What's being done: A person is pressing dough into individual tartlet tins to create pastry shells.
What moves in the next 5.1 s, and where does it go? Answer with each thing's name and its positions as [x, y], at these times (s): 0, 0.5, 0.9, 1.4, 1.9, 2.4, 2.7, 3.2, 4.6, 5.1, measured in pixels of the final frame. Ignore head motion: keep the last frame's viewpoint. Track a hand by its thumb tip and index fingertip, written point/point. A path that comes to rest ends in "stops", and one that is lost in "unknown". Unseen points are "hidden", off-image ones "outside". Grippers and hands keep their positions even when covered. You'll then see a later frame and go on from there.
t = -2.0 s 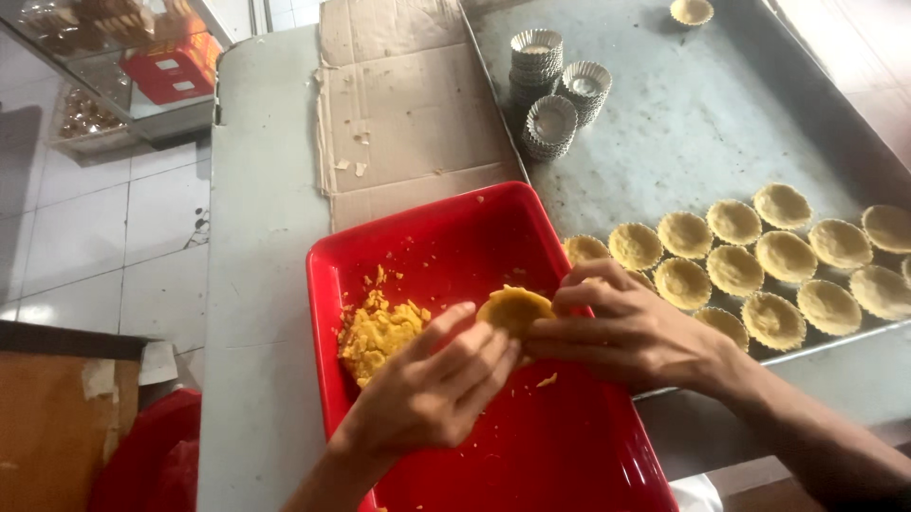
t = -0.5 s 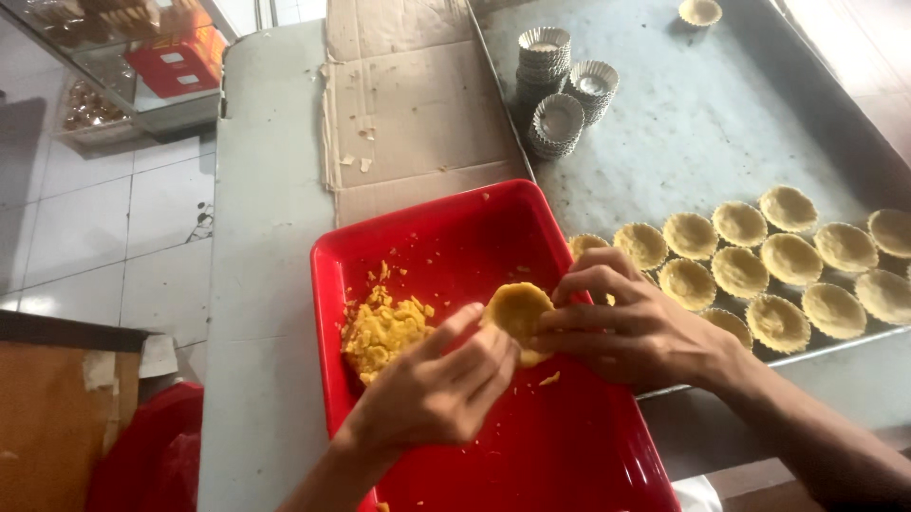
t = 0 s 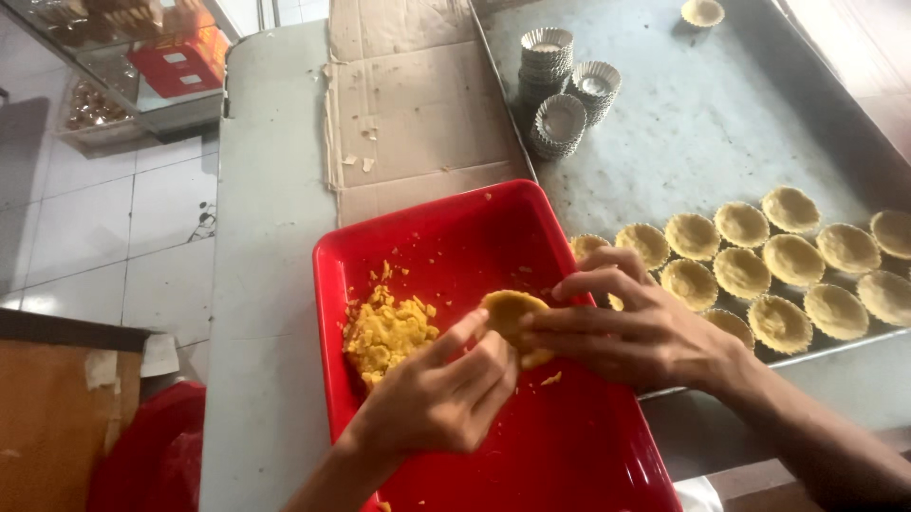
left hand: [512, 347]/[512, 347] [505, 341]/[512, 347] [510, 347]/[513, 349] [514, 355]/[517, 349] [518, 364]/[518, 356] [513, 355]/[518, 343] [514, 350]/[514, 352] [511, 353]/[517, 343] [512, 350]/[484, 291] [500, 346]/[496, 299]
right hand: [558, 350]/[539, 344] [551, 364]/[530, 350] [557, 360]/[537, 342] [548, 359]/[530, 347] [553, 352]/[530, 349] [559, 362]/[545, 348] [549, 354]/[531, 349] [558, 359]/[541, 350] [553, 347]/[541, 348] [519, 319]/[497, 294]

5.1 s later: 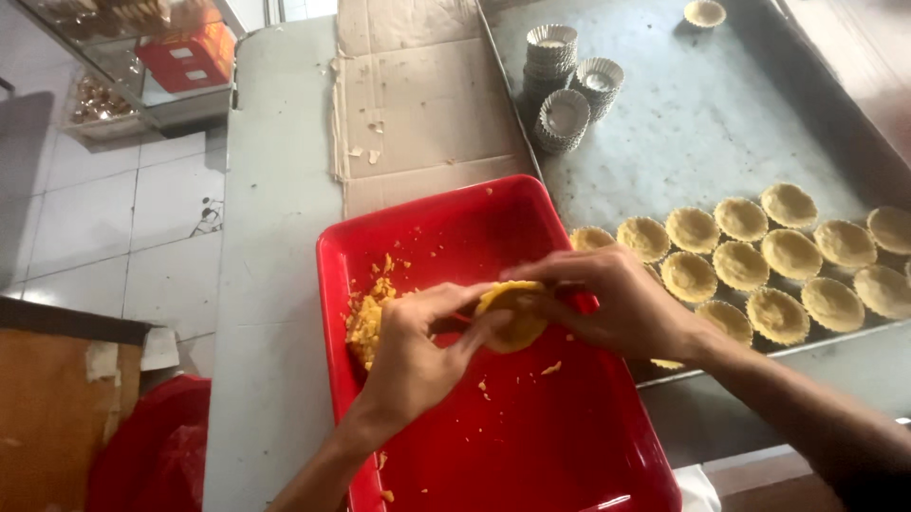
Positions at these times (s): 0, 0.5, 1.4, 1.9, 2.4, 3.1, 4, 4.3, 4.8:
dough-lined tartlet tin: [511, 314] [519, 293] [530, 291] [523, 308] [534, 299] [526, 326] [525, 330] [525, 315] [517, 308]
left hand: [504, 329]/[501, 283] [483, 291]/[493, 269] [487, 296]/[503, 278] [498, 315]/[501, 292] [490, 298]/[508, 283] [507, 318]/[508, 294] [505, 321]/[503, 300] [486, 299]/[501, 294] [510, 315]/[496, 307]
right hand: [523, 303]/[502, 279] [535, 287]/[515, 266] [524, 280]/[504, 259] [515, 297]/[502, 272] [526, 284]/[513, 267] [514, 307]/[502, 287] [515, 304]/[502, 295] [526, 291]/[508, 275] [520, 300]/[496, 280]

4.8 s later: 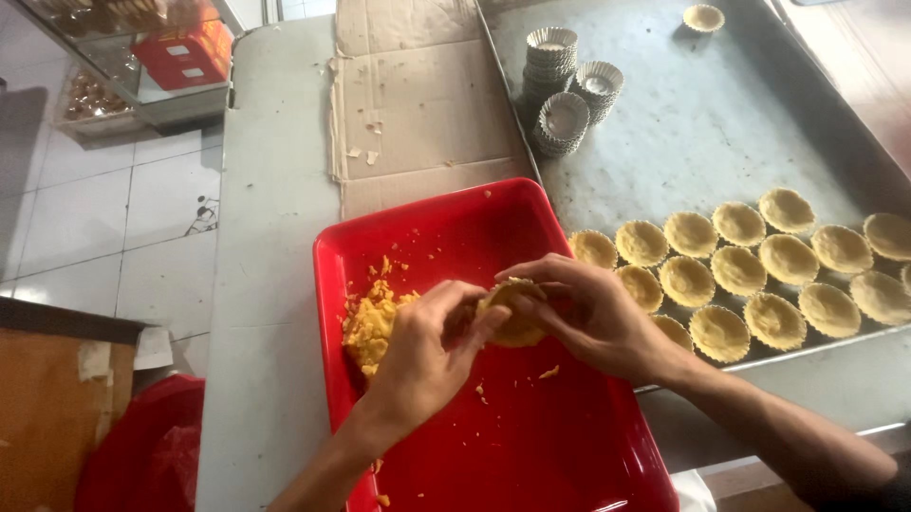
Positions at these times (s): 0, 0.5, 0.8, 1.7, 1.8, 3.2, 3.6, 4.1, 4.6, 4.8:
dough-lined tartlet tin: [514, 313] [506, 323] [511, 313] [512, 311] [515, 306] [514, 312] [532, 300] [818, 143] [860, 177] [856, 190]
left hand: [507, 320]/[494, 311] [493, 315]/[499, 309] [474, 296]/[493, 283] [477, 291]/[497, 294] [469, 287]/[490, 293] [503, 321]/[491, 330] [475, 304]/[468, 326] [459, 312]/[480, 303] [471, 301]/[455, 343] [456, 298]/[473, 285]
right hand: [518, 305]/[494, 284] [517, 317]/[497, 293] [520, 311]/[499, 267] [516, 307]/[496, 283] [520, 305]/[499, 280] [523, 305]/[498, 286] [548, 272]/[513, 269] [823, 130]/[817, 124] [862, 163]/[846, 167] [876, 156]/[869, 198]

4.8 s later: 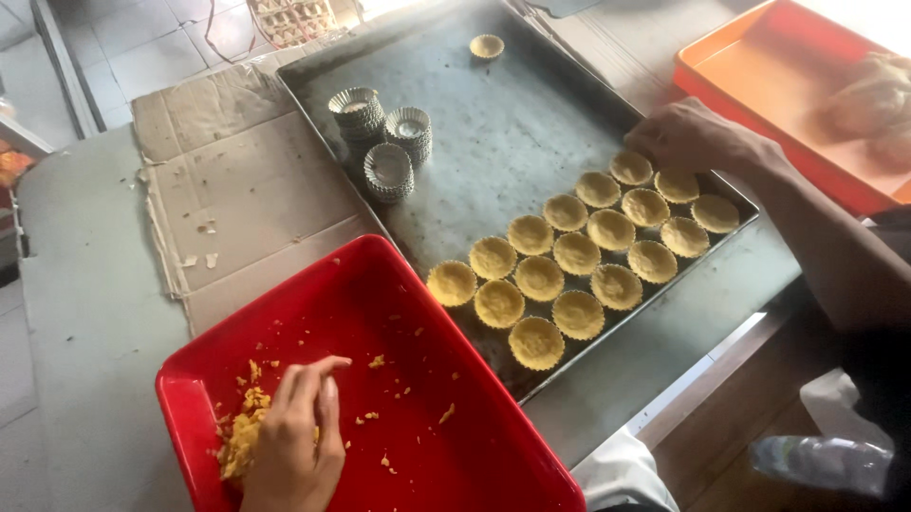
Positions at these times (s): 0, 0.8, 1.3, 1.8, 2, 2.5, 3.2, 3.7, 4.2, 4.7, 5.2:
fluted metal tartlet tin: [387, 166] [387, 166] [380, 172] [390, 170] [389, 167] [380, 162] [343, 157] [279, 215] [290, 220] [295, 232] [263, 195]
left hand: [331, 387]/[348, 363] [369, 391]/[335, 427] [374, 388]/[342, 423] [378, 391]/[345, 423] [381, 393]/[345, 431] [383, 395]/[347, 432] [387, 396]/[349, 437] [390, 398]/[353, 418] [391, 397]/[357, 417] [391, 400]/[355, 426] [393, 400]/[355, 426]
right hand: [635, 138]/[644, 171] [406, 169]/[388, 179] [396, 177]/[368, 177] [377, 170]/[394, 160] [382, 141]/[387, 152] [363, 142]/[369, 147] [328, 145]/[330, 154] [269, 218]/[255, 229] [305, 247]/[277, 216] [304, 249]/[252, 203] [267, 210]/[281, 204]

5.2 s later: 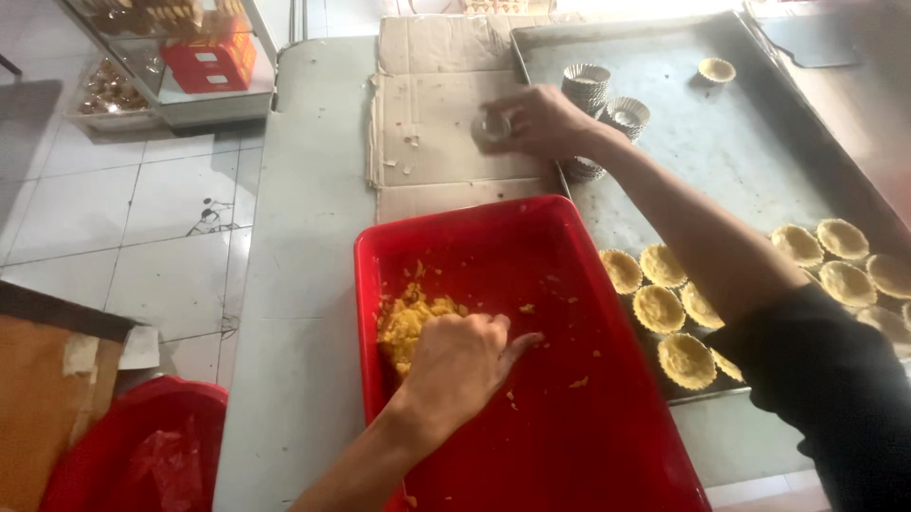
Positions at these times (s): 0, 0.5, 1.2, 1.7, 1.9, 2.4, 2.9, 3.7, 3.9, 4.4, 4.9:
fluted metal tartlet tin: [491, 128] [497, 157] [491, 138] [498, 153] [487, 157] [496, 201] [503, 257] [538, 293] [532, 313] [528, 311] [448, 244]
small lump of yellow dough: hidden hidden hidden hidden hidden hidden hidden [487, 263] [522, 306] [545, 330] [468, 250]
left hand: [541, 346]/[491, 354] [538, 348]/[488, 358] [540, 348]/[488, 356] [538, 333]/[498, 338] [524, 303]/[497, 321] [508, 274]/[486, 248] [493, 267]/[499, 293] [501, 271]/[493, 226] [531, 325]/[535, 284] [538, 319]/[518, 257] [464, 248]/[447, 220]
right hand: [487, 142]/[501, 141] [484, 175]/[477, 139] [495, 164]/[477, 120] [492, 168]/[490, 138] [496, 167]/[499, 169] [517, 193]/[515, 198] [518, 287]/[498, 229] [547, 321]/[543, 244] [539, 349]/[532, 268] [536, 346]/[536, 271] [534, 334]/[520, 312]

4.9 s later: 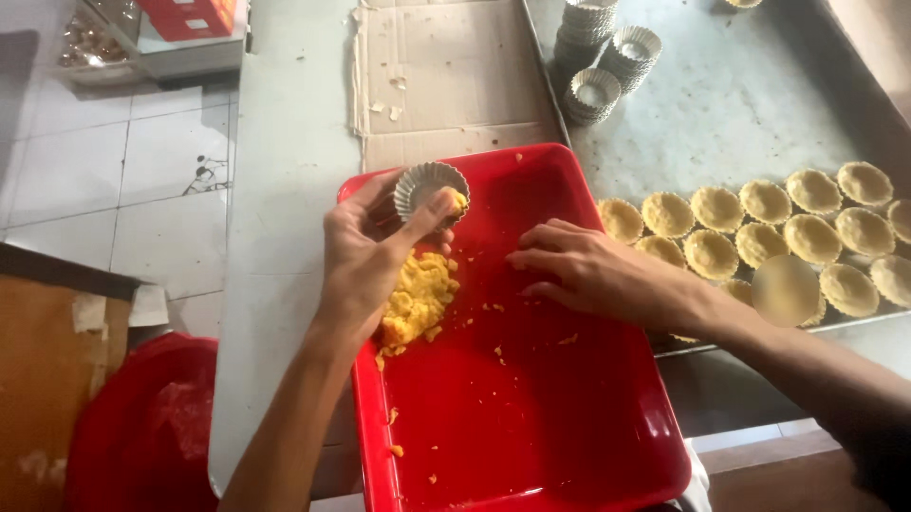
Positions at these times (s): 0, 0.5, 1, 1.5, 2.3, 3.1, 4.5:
fluted metal tartlet tin: [431, 195] [403, 180] [411, 187] [419, 192] [467, 226] [514, 292] [515, 283]
small lump of yellow dough: [453, 201] [423, 180] [433, 188] [443, 194] [476, 232] hidden hidden
pinch of yellow dough: hidden hidden hidden [455, 306] [516, 327] [526, 291] [522, 283]
left hand: [447, 198]/[431, 168] [409, 173]/[409, 156] [420, 179]/[412, 160] [432, 186]/[421, 169] [462, 209]/[473, 199] [521, 267]/[538, 265] [526, 287]/[533, 249]
right hand: [526, 289]/[512, 267] [455, 259]/[448, 261] [439, 291]/[442, 279] [449, 318]/[461, 304] [529, 328]/[514, 318] [546, 286]/[529, 281] [548, 269]/[540, 246]

